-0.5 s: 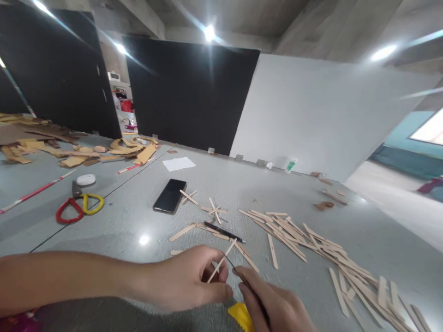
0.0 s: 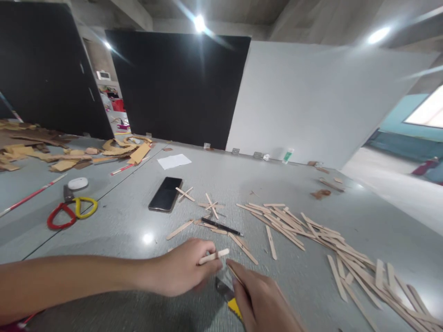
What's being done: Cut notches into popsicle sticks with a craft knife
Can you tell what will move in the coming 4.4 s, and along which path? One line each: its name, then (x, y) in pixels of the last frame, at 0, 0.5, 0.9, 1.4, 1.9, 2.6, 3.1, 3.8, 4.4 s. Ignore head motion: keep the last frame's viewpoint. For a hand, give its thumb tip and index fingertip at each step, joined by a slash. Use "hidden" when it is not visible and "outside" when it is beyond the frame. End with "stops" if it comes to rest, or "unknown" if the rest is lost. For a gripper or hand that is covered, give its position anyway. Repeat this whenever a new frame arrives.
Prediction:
slim dark craft knife: (240, 282) (241, 280) (242, 278) (240, 283) (245, 271) (241, 283) (238, 287) (234, 285) (234, 278)
yellow utility knife: (237, 310) (285, 302) (305, 298) stops
left hand: (225, 261)/(209, 276) (214, 248)/(203, 269) (214, 254)/(209, 273) (217, 255)/(204, 275) (211, 260)/(205, 273) (211, 262)/(204, 274) (212, 261)/(206, 271) (212, 257)/(205, 268) (209, 253)/(204, 264)

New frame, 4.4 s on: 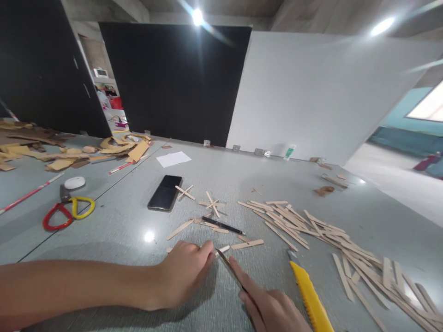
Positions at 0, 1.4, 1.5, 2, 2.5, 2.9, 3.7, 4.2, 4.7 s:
slim dark craft knife: (237, 279) (227, 266) (225, 262) (227, 261) (227, 263) (228, 262) (225, 259) (227, 262) (228, 263)
left hand: (211, 253)/(206, 264) (217, 252)/(203, 266) (218, 253)/(201, 265) (217, 251)/(200, 265) (218, 251)/(200, 264) (220, 252)/(200, 266) stops
right hand: (249, 290)/(231, 256) (252, 305)/(228, 256) (252, 308)/(228, 259) (252, 300)/(229, 255) (253, 299)/(235, 255) (254, 303)/(232, 257) (253, 306)/(229, 256) (254, 311)/(229, 260) (255, 310)/(231, 258)

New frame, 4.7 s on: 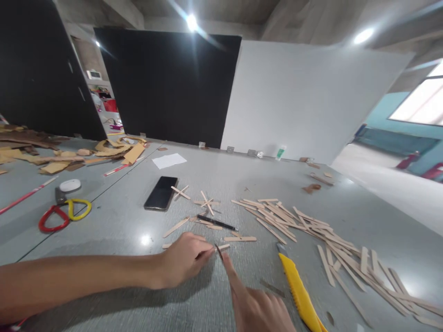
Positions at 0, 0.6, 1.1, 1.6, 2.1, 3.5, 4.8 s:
slim dark craft knife: (221, 257) (220, 252) (226, 266) (226, 264) (220, 254) (223, 260) (224, 264)
right hand: (248, 300)/(224, 252) (243, 283)/(228, 242) (246, 293)/(227, 258) (249, 299)/(229, 260) (243, 282)/(223, 244) (245, 291)/(225, 253) (236, 279)/(231, 240)

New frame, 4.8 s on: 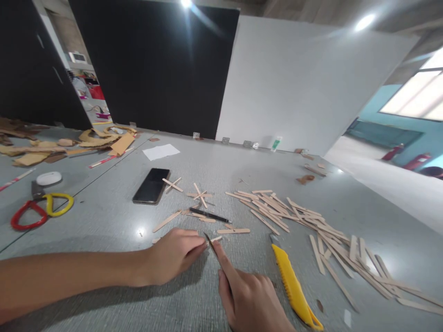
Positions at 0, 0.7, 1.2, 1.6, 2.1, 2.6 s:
right hand: (228, 272)/(224, 234) (226, 271)/(223, 234) (228, 271)/(225, 233) (230, 272)/(223, 233) (236, 286)/(222, 246) (241, 296)/(217, 250)

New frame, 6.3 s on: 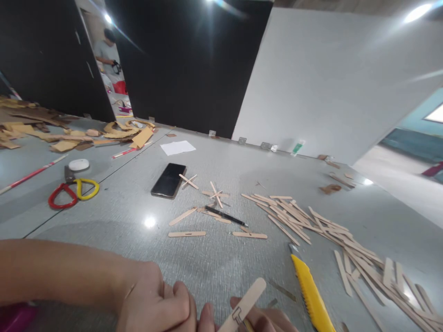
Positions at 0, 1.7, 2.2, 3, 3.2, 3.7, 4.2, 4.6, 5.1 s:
marked popsicle stick: (240, 312) (238, 276) (232, 245) (229, 244) (225, 242) stops
slim dark craft knife: hidden hidden hidden hidden (241, 272) (231, 262) (228, 254) (227, 251) (224, 245)
left hand: (151, 259)/(146, 258) (226, 299)/(226, 292) (225, 266)/(216, 263) (224, 263)/(215, 261) (220, 255)/(221, 253) (216, 247)/(215, 252) (216, 238)/(206, 250) (221, 241)/(208, 253) (221, 239)/(208, 251)

